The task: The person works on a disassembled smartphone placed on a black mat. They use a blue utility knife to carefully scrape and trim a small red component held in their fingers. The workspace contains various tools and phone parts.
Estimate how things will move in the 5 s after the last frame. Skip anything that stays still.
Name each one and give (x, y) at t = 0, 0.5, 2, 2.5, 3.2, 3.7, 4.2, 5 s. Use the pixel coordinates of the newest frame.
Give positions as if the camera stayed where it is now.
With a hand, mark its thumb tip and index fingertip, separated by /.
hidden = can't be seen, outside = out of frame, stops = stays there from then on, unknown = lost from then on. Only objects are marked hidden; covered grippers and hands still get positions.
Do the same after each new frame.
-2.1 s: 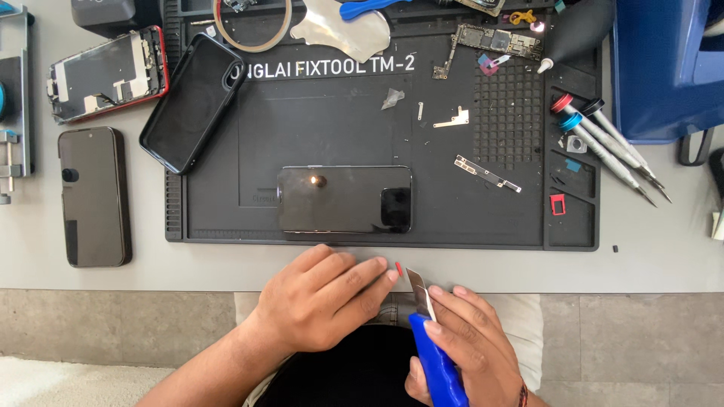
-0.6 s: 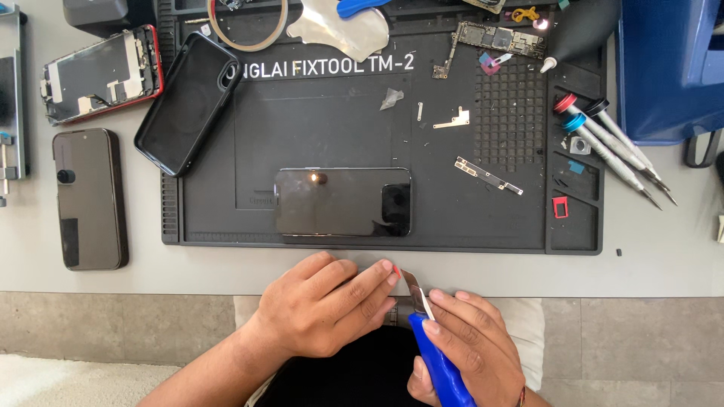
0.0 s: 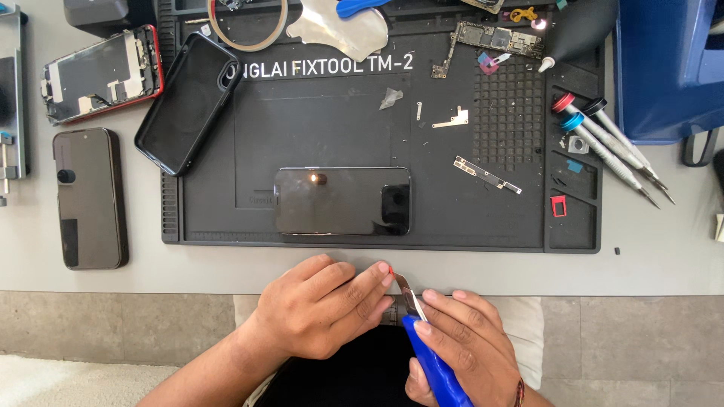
blue utility knife: (430, 349) (438, 350) (485, 376) outside (437, 405) outside outside (405, 370)
small red component: (391, 271) (384, 273) (401, 355) (398, 399) (380, 401) outside outside (395, 369)
left hand: (390, 295)/(385, 278) (376, 288)/(379, 279) (390, 353)/(392, 326) (394, 401)/(391, 359) (378, 402)/(322, 326) outside/(328, 351) outside/(335, 335) (388, 361)/(337, 261)
right hand: (413, 359)/(419, 326) (419, 360)/(430, 326) (437, 381)/(452, 362) (419, 395)/outside outside/(416, 372) outside outside (412, 367)/(392, 354)

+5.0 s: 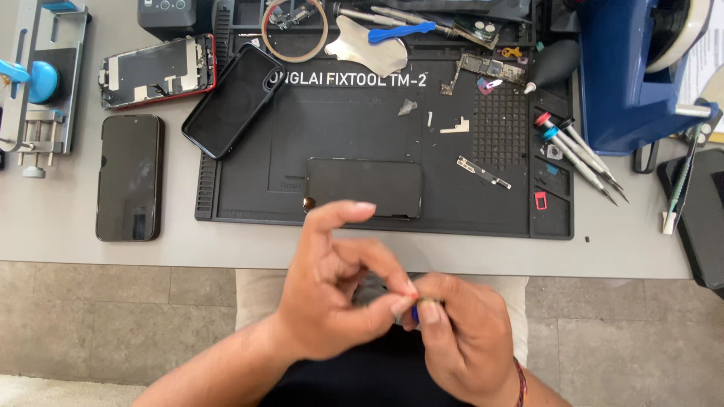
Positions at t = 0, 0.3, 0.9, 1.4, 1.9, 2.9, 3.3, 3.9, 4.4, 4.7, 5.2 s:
blue utility knife: (417, 310) (422, 221) (391, 173) (392, 178) stops
small red component: (414, 297) (415, 186) (373, 145) (374, 148) (373, 146) (377, 149) (378, 155) (374, 148) (373, 154) (374, 153) (375, 160)
left hand: (406, 296)/(372, 211) (408, 191)/(379, 107) (372, 154)/(326, 84) (370, 157)/(328, 92) (370, 154)/(326, 91) (370, 154)/(318, 118) (371, 158)/(314, 130) (367, 154)/(315, 119) (366, 156)/(302, 128) (368, 155)/(307, 130) (369, 159)/(308, 134)
right hand: (425, 301)/(405, 302) (431, 194)/(407, 207) (394, 161)/(385, 174) (397, 167)/(383, 172) (395, 166)/(382, 173) (398, 166)/(386, 171) (396, 167)/(382, 170) (395, 167)/(384, 175) (391, 168)/(380, 175) stops

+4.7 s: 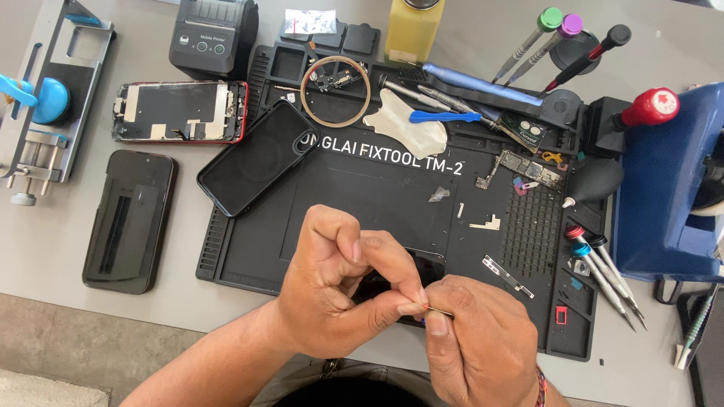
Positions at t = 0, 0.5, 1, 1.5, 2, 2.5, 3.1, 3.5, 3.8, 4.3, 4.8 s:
small red component: (425, 306) (424, 311) (426, 307) (430, 295) (427, 296) (426, 296) (426, 295) stops
left hand: (415, 300)/(355, 265) (416, 304)/(352, 263) (419, 298)/(353, 267) (418, 293)/(370, 244) (417, 296)/(348, 261) (416, 292)/(352, 260) (415, 294)/(349, 254) (414, 295)/(352, 257) (412, 290)/(350, 262) (415, 291)/(350, 252) (411, 290)/(351, 262)

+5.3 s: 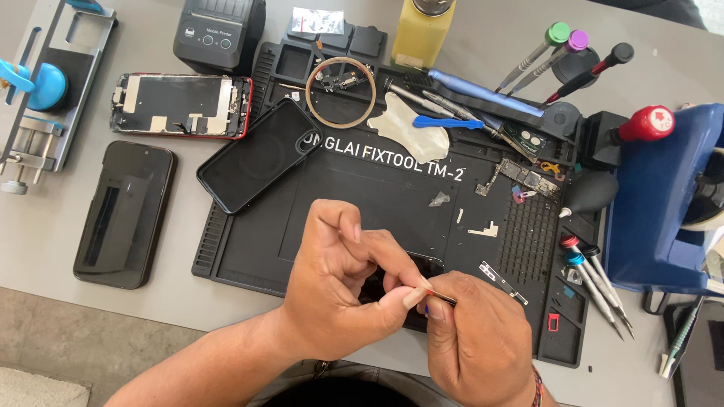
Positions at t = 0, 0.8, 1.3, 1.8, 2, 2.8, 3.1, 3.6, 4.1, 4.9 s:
left hand: (416, 292)/(358, 252) (414, 292)/(359, 253) (417, 294)/(359, 252) (413, 290)/(362, 255) (418, 290)/(365, 249) (419, 287)/(359, 244) (419, 289)/(355, 246) (414, 290)/(360, 251) (418, 282)/(364, 234) (418, 285)/(362, 241)

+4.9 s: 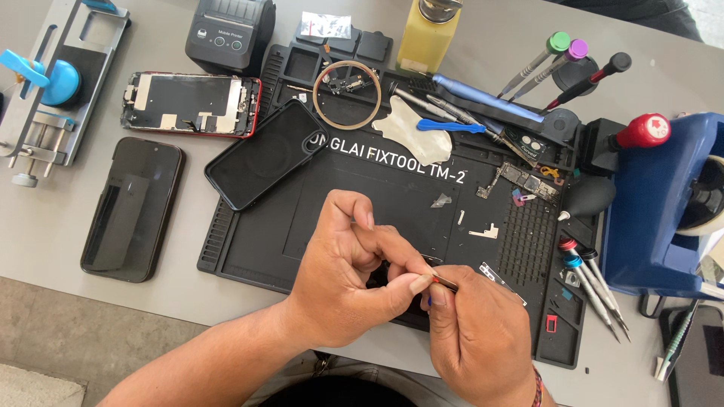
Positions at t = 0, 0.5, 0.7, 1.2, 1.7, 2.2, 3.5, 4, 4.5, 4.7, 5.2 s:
blue utility knife: (440, 287) (475, 306) (488, 321) (488, 322) (486, 323) (484, 321) (441, 309) (427, 313) stops
small red component: (436, 277) (439, 273) (438, 287) (443, 289) (442, 290) (440, 288) (408, 273) (408, 294) stops
left hand: (422, 281)/(368, 237) (426, 275)/(378, 239) (429, 290)/(369, 254) (424, 292)/(383, 250) (422, 293)/(381, 264) (421, 291)/(379, 270) (400, 279)/(338, 237) (404, 301)/(334, 263) (404, 298)/(331, 268) (402, 300)/(332, 271) (402, 300)/(331, 275)
right hand: (440, 290)/(426, 287) (447, 291)/(443, 290) (444, 290)/(457, 294) (448, 283)/(458, 290) (444, 283)/(457, 291) (445, 284)/(452, 290) (437, 292)/(423, 268) (416, 294)/(410, 264) (422, 288)/(409, 264) (420, 289)/(407, 264) (414, 291)/(407, 264)

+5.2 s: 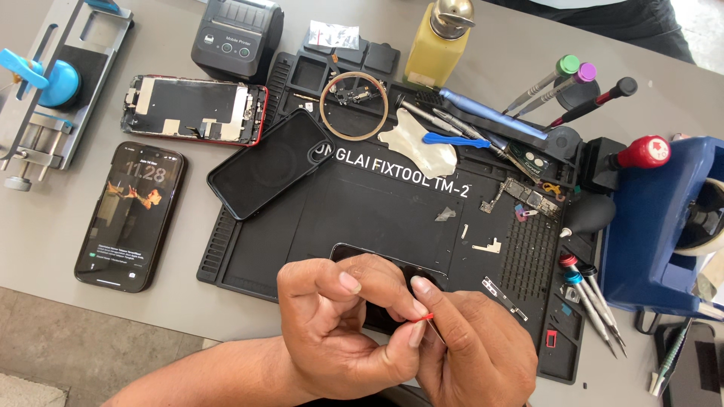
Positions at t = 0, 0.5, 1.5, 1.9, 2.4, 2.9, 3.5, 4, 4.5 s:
blue utility knife: (438, 332) (438, 333) (440, 338) (443, 338) (450, 334) (458, 332) (483, 335) (483, 337) (471, 340)
small red component: (427, 317) (428, 317) (434, 324) (435, 324) (440, 317) (433, 298) (436, 304) stops
left hand: (417, 320)/(349, 296) (420, 319)/(350, 301) (421, 326)/(351, 313) (426, 327)/(354, 317) (425, 324)/(372, 305) (425, 306)/(362, 263) (422, 308)/(367, 274) (422, 310)/(370, 275) (424, 312)/(368, 266)
right hand: (426, 310)/(419, 282) (428, 305)/(421, 279) (439, 314)/(423, 286) (439, 318)/(424, 284) (438, 315)/(427, 282) (440, 308)/(440, 275) (442, 301)/(450, 304) (442, 301)/(448, 305) (440, 306)/(448, 310)

